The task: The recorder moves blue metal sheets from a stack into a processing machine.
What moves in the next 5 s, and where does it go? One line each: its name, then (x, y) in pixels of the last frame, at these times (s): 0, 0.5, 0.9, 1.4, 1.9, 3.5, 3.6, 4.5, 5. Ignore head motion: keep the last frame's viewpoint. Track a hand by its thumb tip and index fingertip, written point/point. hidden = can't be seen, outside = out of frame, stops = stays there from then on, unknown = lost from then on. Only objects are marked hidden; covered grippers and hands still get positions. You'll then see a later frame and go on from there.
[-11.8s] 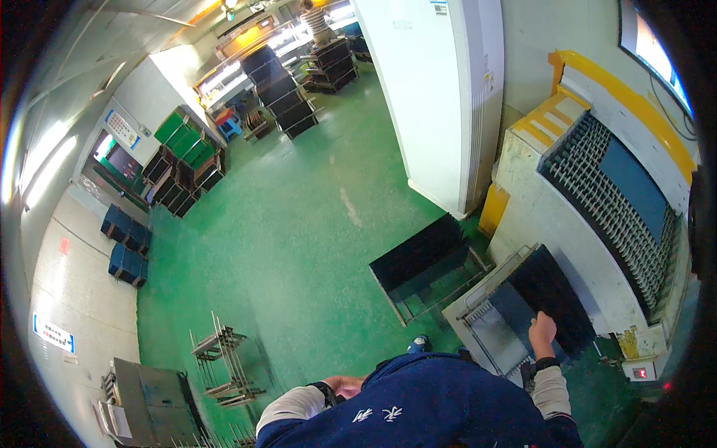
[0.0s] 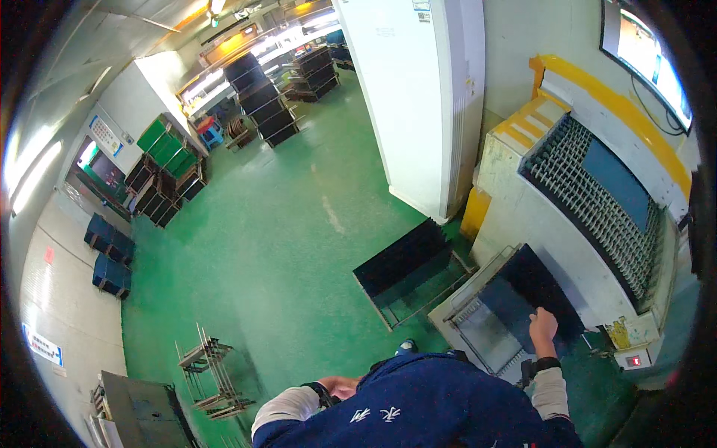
blue metal sheet: (519, 317) (552, 295) (590, 247) (611, 231) (611, 223) (609, 214) stops
left hand: (346, 379)/(355, 381) (340, 374)/(345, 376) (326, 393)/(330, 395) (324, 396)/(329, 396) (325, 395)/(330, 394) (348, 398)/(355, 390) (350, 398)/(356, 390) (370, 413)/(365, 402) (367, 407)/(364, 393)
right hand: (532, 318)/(538, 316) (586, 300)/(589, 297) (601, 296)/(595, 301) (600, 270)/(594, 270) (595, 260)/(588, 261) (524, 324)/(528, 311) (523, 326)/(528, 313) (519, 327)/(526, 312) (523, 321)/(528, 320)

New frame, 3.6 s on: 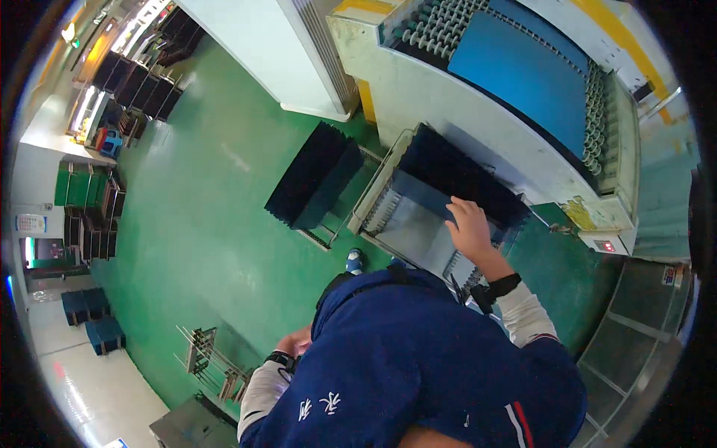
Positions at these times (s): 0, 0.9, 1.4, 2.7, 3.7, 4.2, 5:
left hand: (308, 338)/(312, 327) (326, 350)/(324, 336) (316, 349)/(314, 331) (321, 267)/(296, 263) (320, 265)/(277, 268) unknown
right hand: (449, 223)/(450, 206) (446, 223)/(450, 204) (452, 213)/(458, 210) (458, 200)/(465, 196) stops

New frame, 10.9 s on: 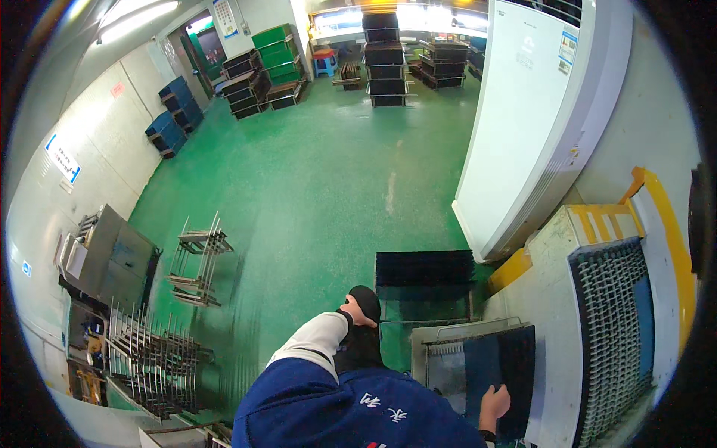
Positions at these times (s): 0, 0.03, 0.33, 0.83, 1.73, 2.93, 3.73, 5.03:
blue metal sheet: (483, 377) (483, 378) (489, 382) (554, 355) (625, 349) (631, 339) stops
left hand: (375, 327)/(344, 295) (376, 327)/(345, 295) (376, 326)/(346, 294) (335, 334)/(342, 299) (361, 320)/(336, 289) (368, 320)/(341, 288) (366, 325)/(339, 291) (367, 327)/(339, 295)
right hand: (492, 389)/(500, 390) (491, 389)/(500, 390) (500, 394)/(510, 391) (570, 390)/(577, 383) (600, 376)/(596, 370) (483, 394)/(496, 385) (491, 388)/(496, 389) (491, 388)/(496, 389)

